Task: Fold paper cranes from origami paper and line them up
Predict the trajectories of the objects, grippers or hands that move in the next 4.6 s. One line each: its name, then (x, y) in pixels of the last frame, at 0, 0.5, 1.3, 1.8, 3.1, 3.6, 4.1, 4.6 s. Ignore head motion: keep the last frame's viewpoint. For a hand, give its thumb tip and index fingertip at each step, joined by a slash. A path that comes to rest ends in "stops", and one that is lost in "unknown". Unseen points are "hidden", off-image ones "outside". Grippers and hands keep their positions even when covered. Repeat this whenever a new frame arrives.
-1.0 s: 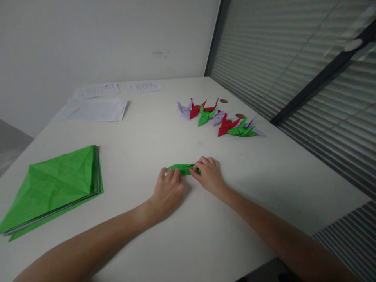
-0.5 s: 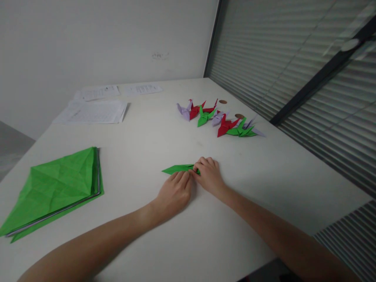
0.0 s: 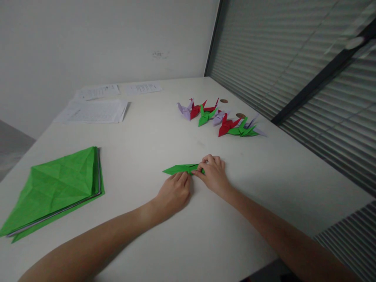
left hand: (187, 188)/(190, 180) (184, 189)/(190, 181) (190, 185)/(190, 176) (188, 183)/(190, 173) (188, 184)/(192, 168) (180, 166)/(180, 157) (190, 177)/(182, 169) (190, 167)/(186, 171)
right hand: (193, 170)/(199, 173) (197, 169)/(205, 171) (194, 182)/(188, 173) (193, 184)/(187, 174) (192, 185)/(189, 174) (193, 175)/(188, 172) (192, 171)/(194, 170) (196, 166)/(200, 162)

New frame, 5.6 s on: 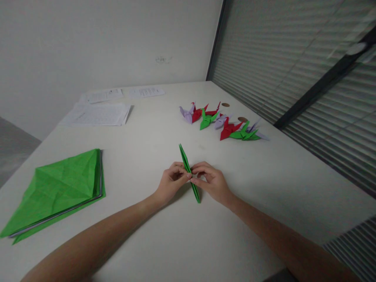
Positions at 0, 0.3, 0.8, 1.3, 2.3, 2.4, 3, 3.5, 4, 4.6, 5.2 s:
partly folded green paper crane: (190, 172) (191, 171) (191, 171) (190, 171) (192, 173) (192, 173) (191, 175) (186, 178) (187, 185) (186, 192) (185, 193)
left hand: (192, 174)/(189, 177) (190, 172)/(185, 169) (188, 171)/(191, 172) (192, 174)/(191, 175) (193, 175)/(187, 179) (192, 174)/(186, 178) (194, 174)/(189, 167) (193, 174)/(190, 176) (195, 176)/(190, 181) (189, 167)/(189, 171) (183, 162)/(178, 174)
right hand: (191, 179)/(191, 175) (193, 176)/(193, 174) (194, 173)/(193, 171) (194, 179)/(191, 176) (194, 174)/(195, 174) (194, 173)/(196, 172) (194, 174)/(200, 165) (189, 179)/(191, 180) (186, 184)/(191, 191) (185, 189)/(196, 198) (184, 192)/(197, 199)

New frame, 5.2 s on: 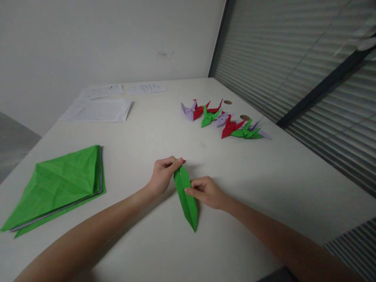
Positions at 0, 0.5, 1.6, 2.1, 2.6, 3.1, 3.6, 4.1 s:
partly folded green paper crane: (185, 191) (187, 188) (195, 173) stops
left hand: (184, 159)/(179, 172) (191, 167)/(190, 174) (194, 181)/(192, 176) (193, 177)/(192, 170) (195, 174)/(191, 176) (194, 172)/(188, 175) (195, 172)/(189, 170) (195, 170)/(189, 156)
right hand: (184, 190)/(197, 197) (187, 185)/(195, 193) (199, 170)/(200, 155) (199, 176)/(194, 174) (196, 172)/(197, 172) (196, 171)/(198, 174) (195, 169)/(199, 171) (196, 169)/(203, 164)

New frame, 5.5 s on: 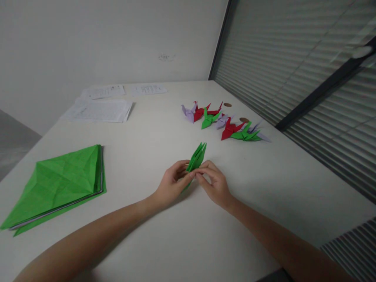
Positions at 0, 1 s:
partly folded green paper crane: (193, 167) (196, 174)
left hand: (196, 174)/(194, 163) (193, 176)/(193, 171)

